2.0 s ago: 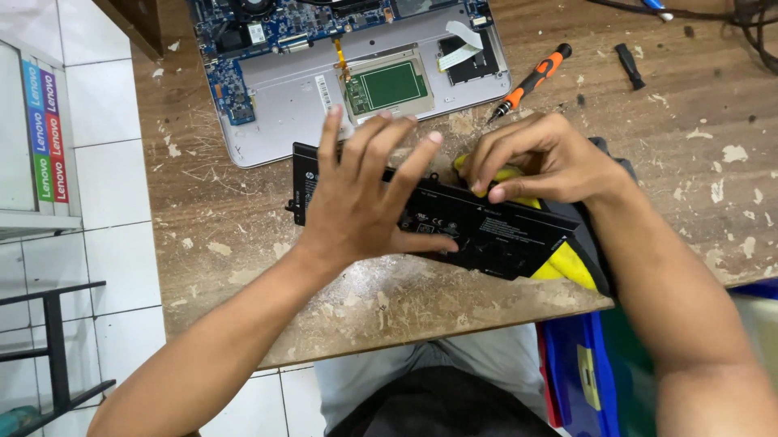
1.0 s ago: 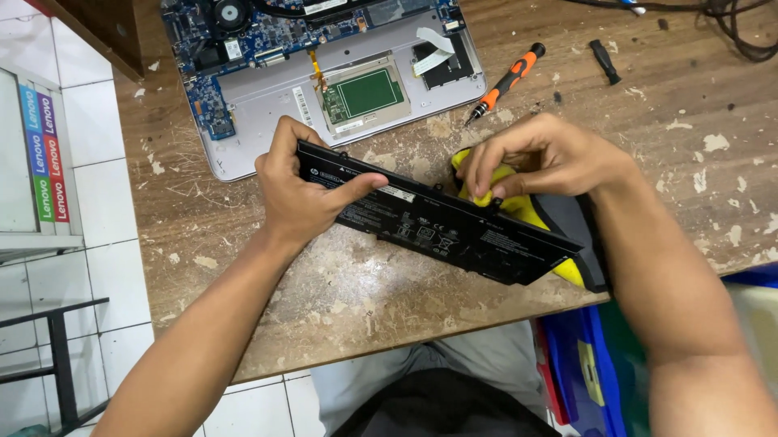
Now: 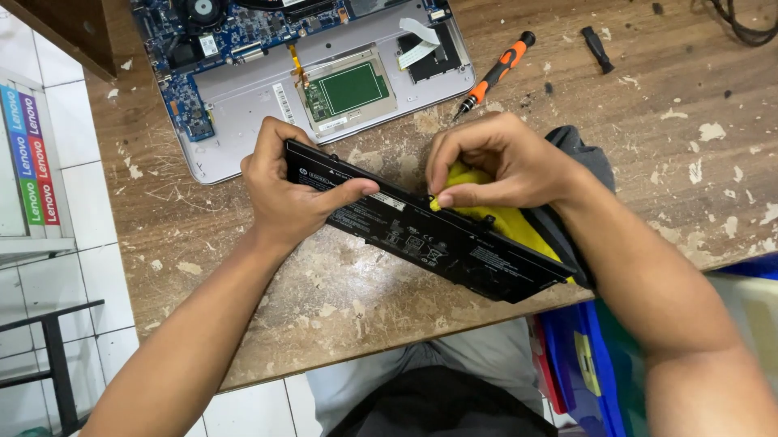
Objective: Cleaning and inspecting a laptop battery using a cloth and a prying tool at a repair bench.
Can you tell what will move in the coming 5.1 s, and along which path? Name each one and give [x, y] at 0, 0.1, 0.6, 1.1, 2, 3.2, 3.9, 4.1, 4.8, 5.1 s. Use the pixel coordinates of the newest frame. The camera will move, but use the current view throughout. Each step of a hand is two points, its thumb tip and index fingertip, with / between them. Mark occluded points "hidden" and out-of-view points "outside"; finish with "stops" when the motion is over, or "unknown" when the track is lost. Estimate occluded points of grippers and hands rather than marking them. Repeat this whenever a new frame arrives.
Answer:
left hand: [369, 183]/[311, 147] [368, 183]/[312, 147] [360, 174]/[306, 147] [359, 171]/[305, 147] [365, 179]/[311, 151] [365, 175]/[308, 148] [368, 175]/[312, 148] [371, 177]/[319, 151] stops
right hand: [439, 208]/[437, 195] [435, 207]/[438, 196] [446, 187]/[444, 180] [475, 201]/[468, 207] [480, 208]/[472, 213] [455, 201]/[448, 199] [491, 199]/[477, 215] [494, 203]/[484, 220] [480, 205]/[475, 212] [455, 197]/[464, 201]

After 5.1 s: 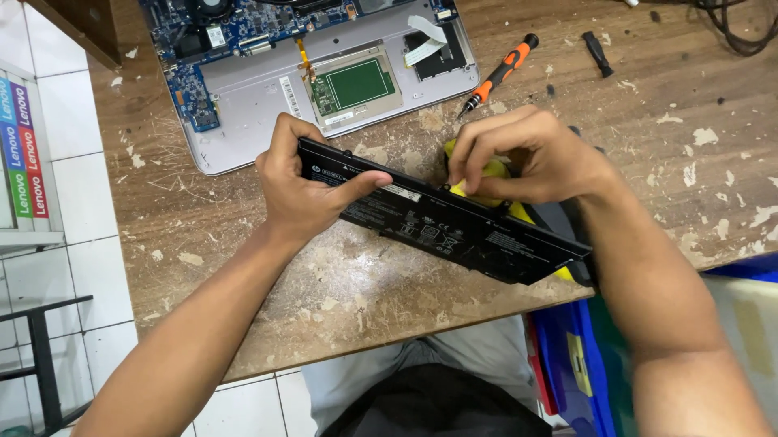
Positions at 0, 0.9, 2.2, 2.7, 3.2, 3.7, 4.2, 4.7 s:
black laptop battery: [435, 220] [440, 226] [439, 205] [433, 202] [436, 204] [442, 208] [443, 216] [444, 214]
yellow and grey cloth: [530, 210] [503, 207] [512, 184] [514, 190] [517, 192] [522, 196] [519, 185] [510, 191]
right hand: [461, 191]/[471, 194] [455, 188]/[441, 193] [453, 166]/[442, 163] [442, 161]/[432, 160] [445, 170]/[436, 164] [444, 172]/[437, 171] [481, 171]/[476, 171] [461, 193]/[453, 156]

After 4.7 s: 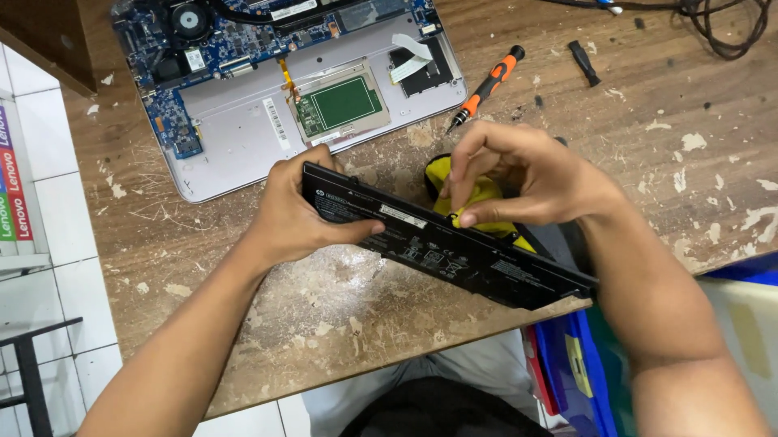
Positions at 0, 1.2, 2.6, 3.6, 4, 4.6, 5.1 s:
black laptop battery: [441, 243] [448, 253] [442, 267] [452, 262] [452, 261] [455, 256] [454, 255]
yellow and grey cloth: [508, 221] [471, 216] [476, 218] [490, 228] stops
left hand: [380, 228]/[343, 200] [399, 220]/[351, 200] [393, 219]/[354, 190] [395, 216]/[353, 189] [401, 220]/[358, 191] [396, 212]/[351, 186] [396, 211]/[352, 188]
right hand: [458, 223]/[449, 187] [374, 176]/[376, 178] [381, 186]/[380, 188] [384, 186]/[381, 192] [386, 194]/[385, 200] [378, 183]/[376, 189] [377, 182]/[373, 189]

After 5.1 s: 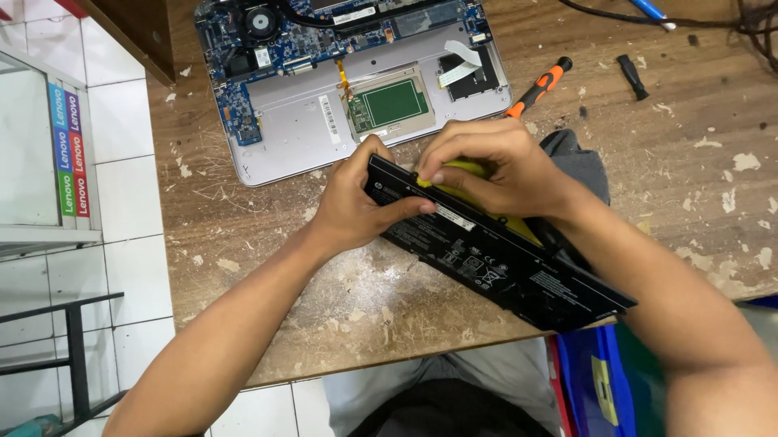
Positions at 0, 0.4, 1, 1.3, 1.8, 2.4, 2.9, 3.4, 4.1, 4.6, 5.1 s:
black laptop battery: [489, 251] [488, 251] [487, 250] [485, 244] [488, 247] [484, 237] [487, 251] [506, 273] [520, 258] [522, 270] [524, 270]
yellow and grey cloth: [530, 218] [532, 218] [541, 215] [537, 200] [539, 207] [535, 198] [529, 217] [520, 227] [506, 203] [505, 229] [503, 230]
left hand: [435, 205]/[395, 181] [433, 204]/[394, 180] [428, 204]/[393, 176] [423, 204]/[390, 178] [426, 203]/[393, 179] [423, 198]/[387, 176] [430, 221]/[392, 184] [446, 251]/[412, 203] [451, 242]/[417, 208] [455, 259]/[443, 227] [454, 258]/[447, 225]
right hand: [422, 174]/[419, 181] [469, 204]/[467, 211] [507, 203]/[508, 226] [516, 184]/[505, 178] [510, 203]/[501, 213] [508, 183]/[501, 186] [435, 187]/[429, 178] [437, 215]/[439, 214] [433, 206]/[445, 204] [426, 211]/[425, 219] [426, 208]/[422, 210]

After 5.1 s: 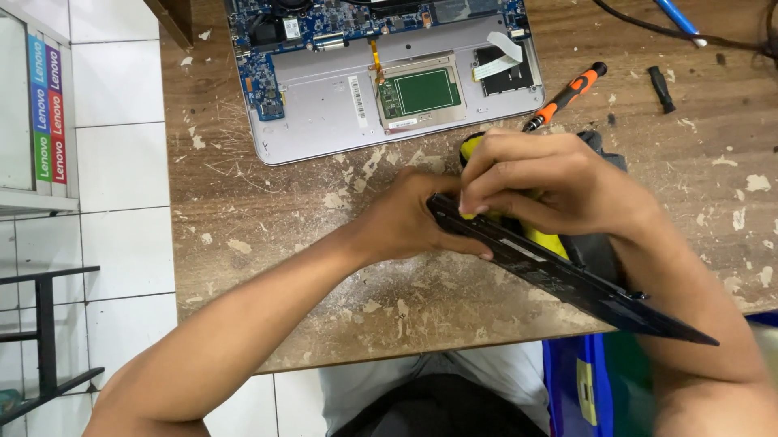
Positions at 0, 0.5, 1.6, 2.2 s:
right hand: [472, 206]/[466, 207] [493, 206]/[480, 205] [464, 162]/[458, 171] [479, 207]/[470, 203]

